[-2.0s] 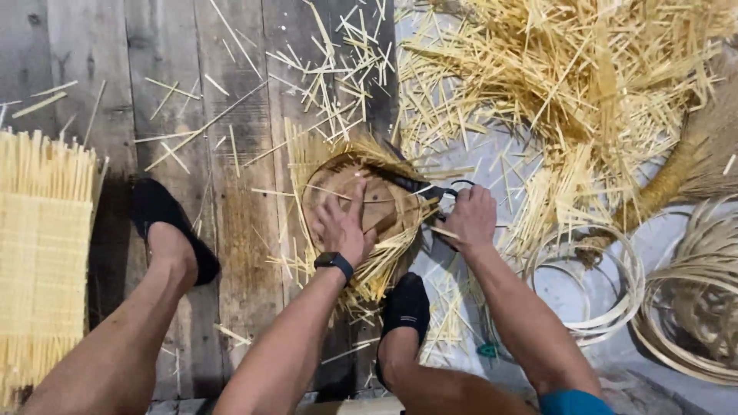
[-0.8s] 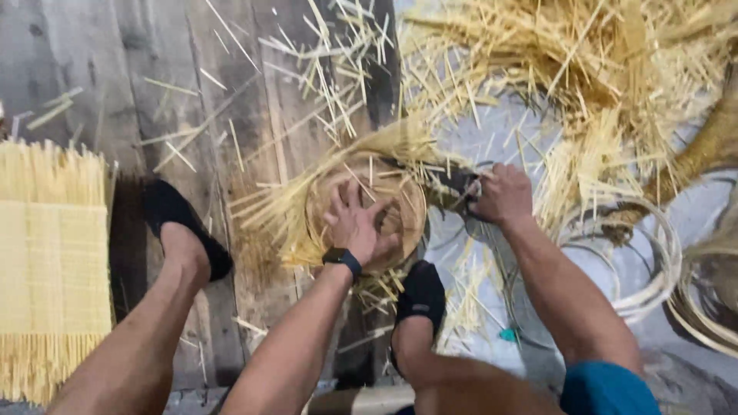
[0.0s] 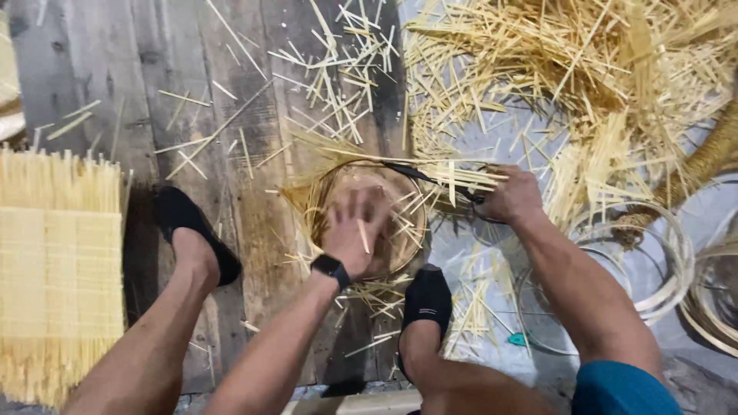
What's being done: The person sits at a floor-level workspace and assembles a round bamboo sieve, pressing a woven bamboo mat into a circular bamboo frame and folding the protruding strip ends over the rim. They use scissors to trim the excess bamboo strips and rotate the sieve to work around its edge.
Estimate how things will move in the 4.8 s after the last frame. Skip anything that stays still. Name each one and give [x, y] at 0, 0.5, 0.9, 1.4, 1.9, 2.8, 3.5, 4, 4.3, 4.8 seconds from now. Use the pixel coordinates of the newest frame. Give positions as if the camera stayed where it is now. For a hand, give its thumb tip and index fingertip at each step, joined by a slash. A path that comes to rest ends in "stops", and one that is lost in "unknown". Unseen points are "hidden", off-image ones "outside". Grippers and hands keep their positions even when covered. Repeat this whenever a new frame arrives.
black scissors: [447, 184] [442, 174] [443, 180] [454, 180] [451, 180] [418, 171] [503, 119] [504, 180] [500, 190] [500, 190]
round wooden mold disc: [369, 219] [369, 212] [366, 221] [361, 222] [361, 221] [357, 217] [363, 216] [376, 218] [375, 232] [380, 231]
bunch of bamboo strip offcuts: [459, 175] [487, 192] [488, 192] [467, 176] [448, 168] [464, 174] [517, 83] hidden hidden hidden
left hand: [377, 244]/[380, 211] [380, 244]/[366, 182] [362, 234]/[378, 190] [389, 245]/[370, 182] [390, 254]/[388, 204] [383, 240]/[366, 184] [383, 237]/[370, 185] [349, 175]/[331, 157] [387, 171]/[382, 161] [414, 183]/[403, 175]
right hand: [476, 202]/[470, 177] [475, 178]/[480, 182] [468, 193]/[480, 173] [469, 191]/[479, 171] [471, 193]/[480, 180] [444, 169]/[450, 165] [497, 124]/[507, 132] [499, 218]/[532, 207] [436, 232]/[446, 234] [432, 224]/[437, 222]

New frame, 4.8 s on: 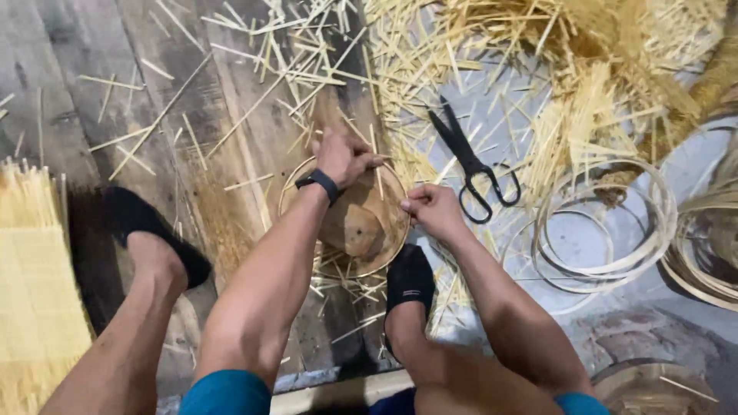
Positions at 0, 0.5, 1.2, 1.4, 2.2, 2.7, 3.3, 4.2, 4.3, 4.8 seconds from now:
round wooden mold disc: [348, 217] [349, 213] [348, 212] [344, 217] [334, 195] [319, 236] [369, 250] [354, 218] [342, 215] [327, 201]
round woven bamboo sieve: [345, 216] [349, 214] [347, 214] [341, 218] [329, 187] [329, 198] [299, 191] outside stops
square woven bamboo mat: [23, 294] [23, 294] [23, 294] [23, 294] [23, 294] [23, 294] [23, 294] [23, 294] [23, 294] [12, 275]
left hand: [380, 164]/[368, 157] [312, 147]/[314, 150] [290, 187]/[289, 183] [297, 241]/[310, 235] [298, 237]/[288, 210] [304, 197]/[307, 181] [229, 206]/[249, 207] [322, 200]/[313, 190] [297, 200]/[284, 185] [113, 266]/[89, 268]
right hand: [403, 205]/[407, 203] [401, 211]/[408, 207] [405, 219]/[402, 220] [391, 236]/[384, 236] [358, 233]/[400, 177] [317, 259]/[348, 204] [404, 255]/[428, 193] [429, 204]/[405, 195] [410, 211]/[397, 209] [391, 215]/[377, 223]

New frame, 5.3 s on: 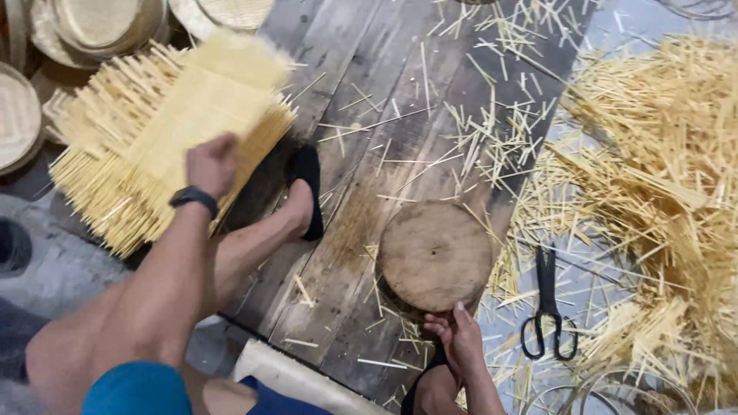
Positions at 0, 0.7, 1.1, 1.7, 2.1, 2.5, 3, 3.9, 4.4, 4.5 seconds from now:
round wooden mold disc: [435, 256] [435, 252] [436, 240] hidden hidden hidden hidden hidden hidden hidden
square woven bamboo mat: [208, 121] [206, 142] [341, 103] [437, 250] [446, 242] [440, 245] [442, 248] [446, 251] stops
thin bamboo hoop: hidden hidden hidden hidden hidden hidden [630, 404] outside outside outside
left hand: [232, 152]/[225, 135] [249, 179]/[234, 157] [342, 194]/[349, 170] [399, 263]/[388, 225] [402, 258]/[389, 228] [408, 305]/[434, 263] [415, 290]/[435, 274] [417, 313]/[446, 279] [532, 353]/[554, 312] [579, 385]/[605, 343]
right hand: [460, 303]/[440, 302] [463, 300]/[445, 297] [539, 292]/[503, 277] [499, 306]/[504, 309] [459, 293]/[489, 279] [459, 296]/[489, 282] [452, 254]/[485, 219] outside outside outside

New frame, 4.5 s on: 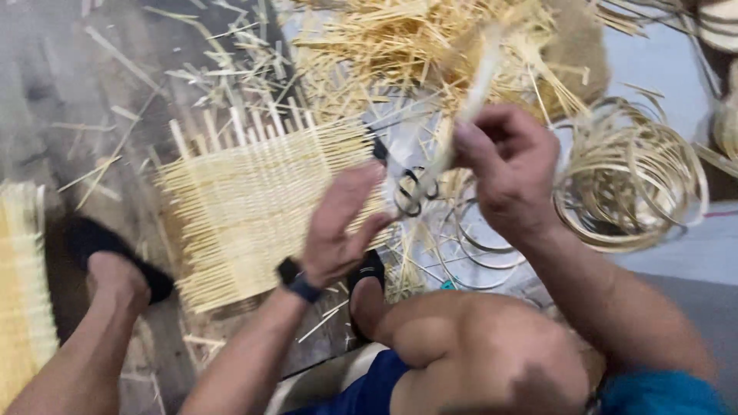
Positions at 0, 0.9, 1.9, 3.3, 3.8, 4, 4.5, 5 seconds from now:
square woven bamboo mat: [271, 210] [271, 210] [271, 210] [263, 198] [278, 197] [272, 201] [275, 222] [272, 227]
thin bamboo hoop: [455, 121] [210, 214] [260, 217] [246, 209] [256, 199] [248, 202] [252, 203] [251, 211]
left hand: [391, 224]/[377, 181] [145, 191]/[161, 207] [219, 235]/[210, 231] [236, 183]/[226, 172] [248, 151]/[246, 146] [244, 155]/[236, 145] [245, 160]/[247, 174] [229, 171]/[228, 184]
right hand: [464, 130]/[463, 127] [312, 123]/[309, 138] [324, 182]/[327, 175] [265, 271]/[254, 222] [264, 273]/[247, 237] [255, 261]/[237, 231] [263, 158]/[265, 164] [280, 162]/[289, 173]

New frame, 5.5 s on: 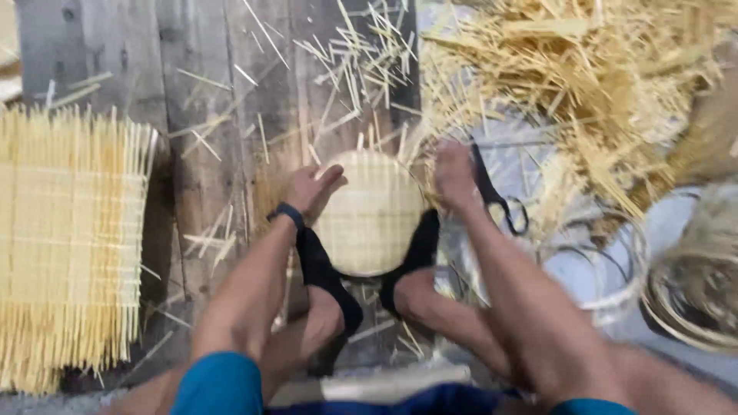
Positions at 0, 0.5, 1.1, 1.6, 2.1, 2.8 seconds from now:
black scissors: [490, 194] [490, 194] [491, 206] [441, 196] [438, 165] [444, 168]
round wooden mold disc: hidden [401, 197] [385, 192] [369, 189] [374, 185] [375, 197]
square woven bamboo mat: [367, 213] [396, 186] [377, 192] [363, 190] [367, 187] [366, 199]
thin bamboo hoop: [367, 214] [401, 197] [385, 195] [369, 191] [374, 188] [375, 199]
left hand: [337, 166]/[322, 180] [397, 242]/[389, 225] [406, 208]/[390, 154] [399, 184]/[357, 147] [397, 190]/[357, 153] [395, 215]/[381, 161]
right hand: [441, 150]/[439, 157] [535, 205]/[540, 201] [480, 236]/[486, 231] [445, 223]/[464, 218] [449, 192]/[472, 180] [455, 187]/[468, 177]

